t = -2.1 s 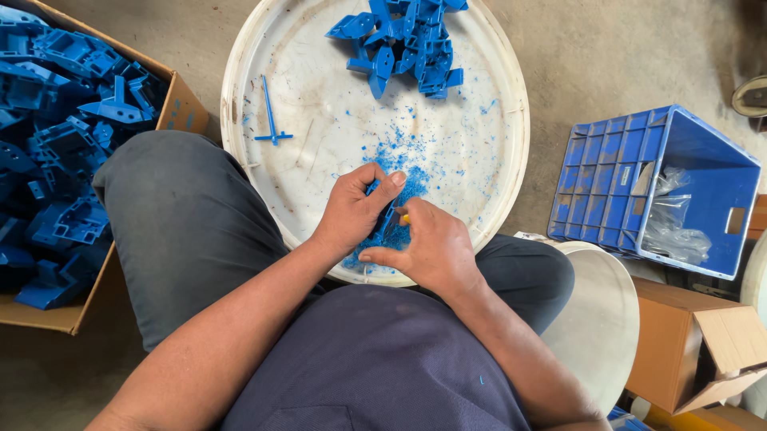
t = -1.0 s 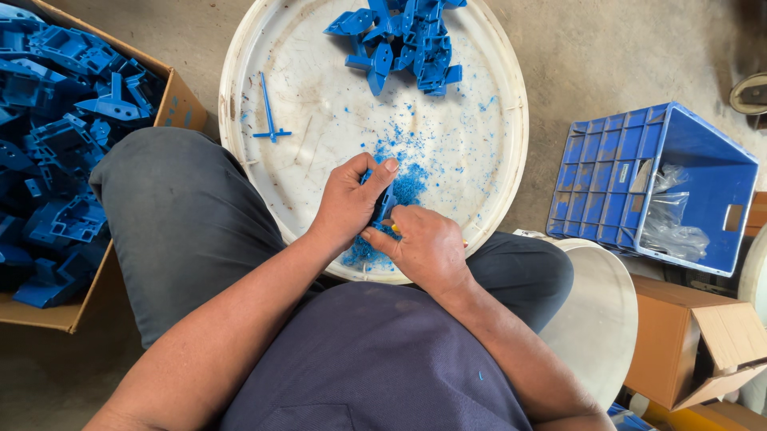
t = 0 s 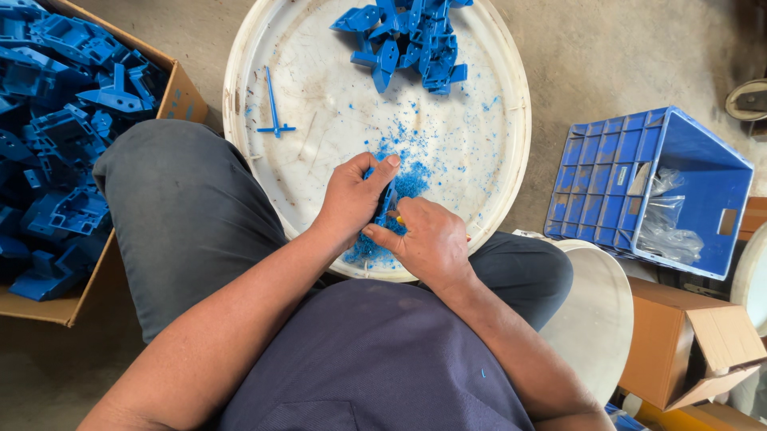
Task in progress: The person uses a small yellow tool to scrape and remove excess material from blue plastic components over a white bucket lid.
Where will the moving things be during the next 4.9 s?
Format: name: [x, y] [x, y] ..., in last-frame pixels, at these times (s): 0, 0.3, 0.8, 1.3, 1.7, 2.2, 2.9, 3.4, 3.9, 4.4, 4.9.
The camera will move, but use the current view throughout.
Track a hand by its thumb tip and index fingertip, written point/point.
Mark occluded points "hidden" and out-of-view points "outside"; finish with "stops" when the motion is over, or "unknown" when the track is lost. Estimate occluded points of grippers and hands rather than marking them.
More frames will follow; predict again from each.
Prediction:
left hand: [396, 158]/[388, 183] [392, 156]/[383, 183] [369, 146]/[372, 174] [373, 148]/[376, 176] [369, 142]/[370, 175] [391, 159]/[381, 184] stops
right hand: [364, 234]/[402, 225] [364, 233]/[404, 229] [376, 213]/[408, 224] [383, 206]/[408, 229] [390, 210]/[401, 226] [407, 183]/[414, 190] [394, 222]/[399, 226] [371, 230]/[400, 214] [371, 229]/[408, 233] [376, 231]/[403, 225] [373, 225]/[407, 231]

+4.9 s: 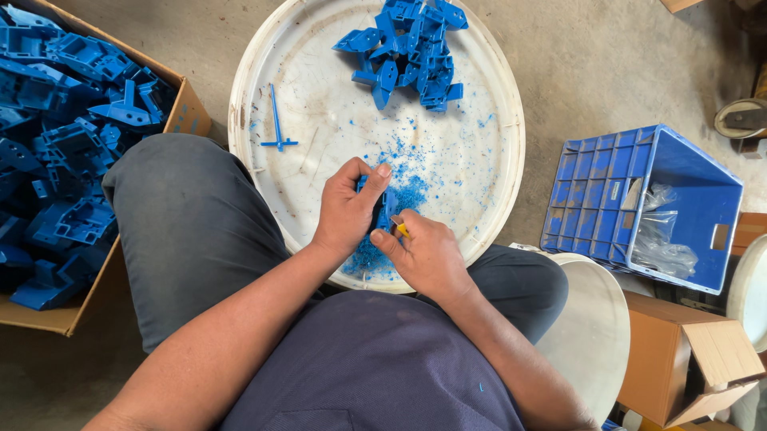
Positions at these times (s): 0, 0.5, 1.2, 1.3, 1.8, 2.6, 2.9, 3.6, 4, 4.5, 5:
small yellow scraping tool: [401, 227] [397, 232] [406, 220] [405, 221] [402, 221] [400, 217] [399, 219] [393, 244] [418, 229] [404, 225] [399, 233]
left hand: [388, 168]/[378, 191] [386, 170]/[373, 188] [376, 162]/[371, 187] [378, 163]/[372, 188] [378, 163]/[373, 189] [378, 162]/[369, 189] [379, 163]/[372, 189] [383, 168]/[372, 189] [382, 174]/[390, 174] [369, 168]/[371, 186] [374, 173]/[372, 192]
right hand: [371, 235]/[404, 241] [375, 228]/[383, 249] [371, 237]/[398, 216] [370, 237]/[398, 219] [370, 237]/[400, 220] [372, 233]/[398, 218] [367, 236]/[398, 219] [362, 247]/[396, 249] [390, 228]/[402, 218] [371, 244]/[398, 229] [370, 240]/[403, 242]

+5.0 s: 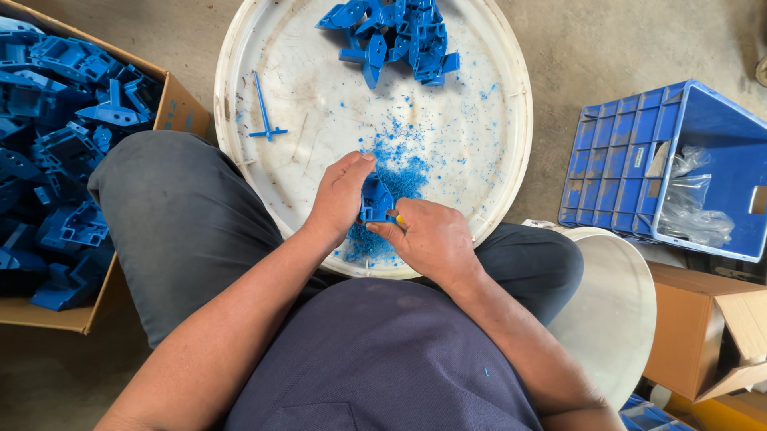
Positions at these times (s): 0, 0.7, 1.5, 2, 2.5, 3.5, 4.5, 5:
blue plastic component: [375, 199] [383, 195] [385, 213] [384, 214] [384, 213] [384, 199] [388, 206] [389, 204]
small yellow scraping tool: [399, 219] [418, 213] [411, 208] [408, 211] [404, 224] [421, 208] [418, 201] [415, 205]
left hand: [369, 160]/[369, 179] [375, 160]/[376, 161] [384, 181]/[378, 186] [385, 184]/[376, 187] [385, 181]/[374, 184] [377, 165]/[388, 168] [379, 165]/[389, 185] [384, 168]/[393, 191]
right hand: [369, 229]/[404, 228] [396, 204]/[401, 208] [371, 250]/[402, 212] [368, 249]/[411, 225] [369, 243]/[411, 235] [397, 205]/[401, 208] [378, 219]/[418, 212] [377, 225]/[413, 210]

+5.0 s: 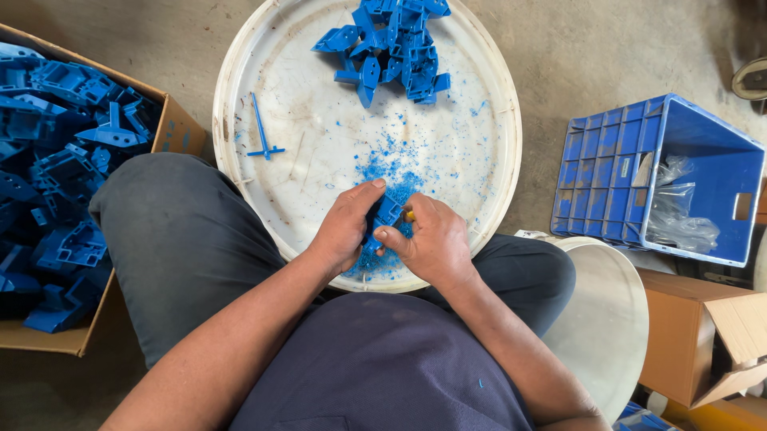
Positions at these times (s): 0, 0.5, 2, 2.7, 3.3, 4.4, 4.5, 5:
small yellow scraping tool: [410, 215] [404, 225] [407, 215] [404, 212] [404, 221] [400, 222] [401, 219] [398, 239]
left hand: [379, 181]/[388, 202] [376, 179]/[372, 207] [369, 171]/[363, 200] [374, 199]/[371, 196] [376, 201]/[373, 195] [391, 181]/[378, 206] stops
right hand: [373, 236]/[408, 220] [376, 228]/[406, 238] [372, 226]/[400, 222] [370, 220]/[403, 222] [375, 219]/[405, 231] [367, 241]/[400, 224] [366, 241]/[401, 223] [369, 249]/[410, 252]

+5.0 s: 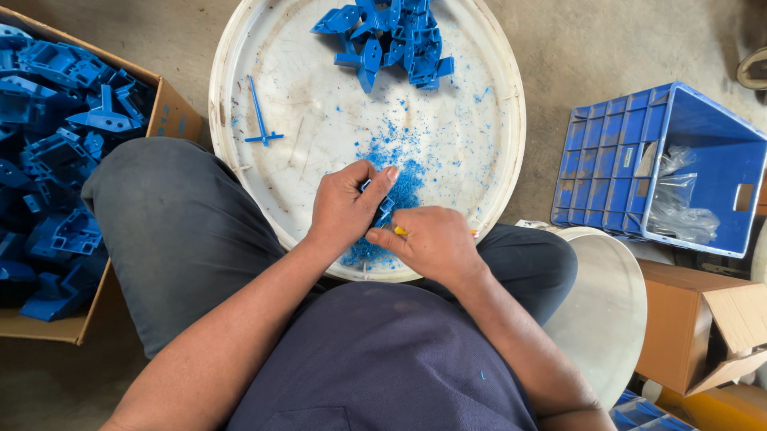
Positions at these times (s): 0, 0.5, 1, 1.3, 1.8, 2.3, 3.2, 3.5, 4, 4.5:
blue plastic component: [381, 208] [376, 202] [375, 199] [368, 195] [375, 196] [375, 198] [374, 195] [374, 204] stops
small yellow scraping tool: [399, 230] [414, 210] [413, 206] [415, 206] [409, 204] [407, 208] [407, 211] [401, 201] [398, 204] [397, 206]
left hand: [395, 172]/[373, 196] [383, 165]/[368, 193] [398, 181]/[379, 189] [377, 162]/[368, 177] [377, 173]/[372, 177] [388, 174]/[377, 183] [381, 163]/[370, 183] [380, 162]/[372, 187] stops
right hand: [370, 240]/[411, 242] [376, 228]/[396, 207] [393, 206]/[403, 205] [395, 202]/[397, 197] [376, 211]/[402, 208] [376, 213]/[407, 214] [372, 226]/[398, 218] [358, 243]/[395, 199] [358, 243]/[397, 205] [358, 249]/[399, 211]

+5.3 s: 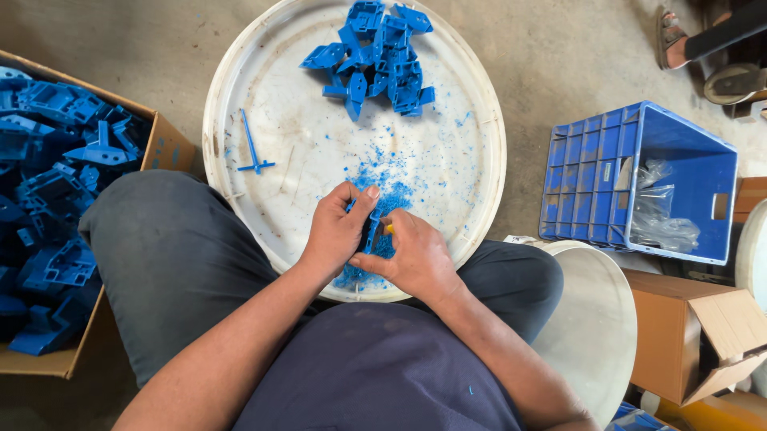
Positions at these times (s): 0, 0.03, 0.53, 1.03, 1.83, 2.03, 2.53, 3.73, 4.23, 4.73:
blue plastic component: [370, 229] [370, 229] [368, 228] [369, 224] [367, 221] [367, 221] [355, 209] [363, 208] [363, 218] [363, 227]
small yellow scraping tool: [389, 229] [389, 230] [386, 236] [387, 233] [384, 238] [384, 244] [394, 232] [390, 233] [390, 209] hidden
left hand: [375, 191]/[366, 214] [376, 191]/[367, 214] [374, 190]/[365, 213] [373, 187]/[366, 210] [364, 181]/[357, 207] [362, 179]/[355, 206] [334, 172]/[337, 182] [342, 181]/[345, 187] [351, 178]/[357, 194] [359, 180]/[356, 202]
right hand: [353, 264]/[388, 231] [353, 264]/[388, 232] [353, 261]/[388, 240] [353, 258]/[389, 239] [351, 256]/[389, 245] [353, 254]/[388, 248] [358, 241]/[389, 242] [364, 230]/[392, 246] [395, 202]/[397, 206] [379, 203]/[391, 208]

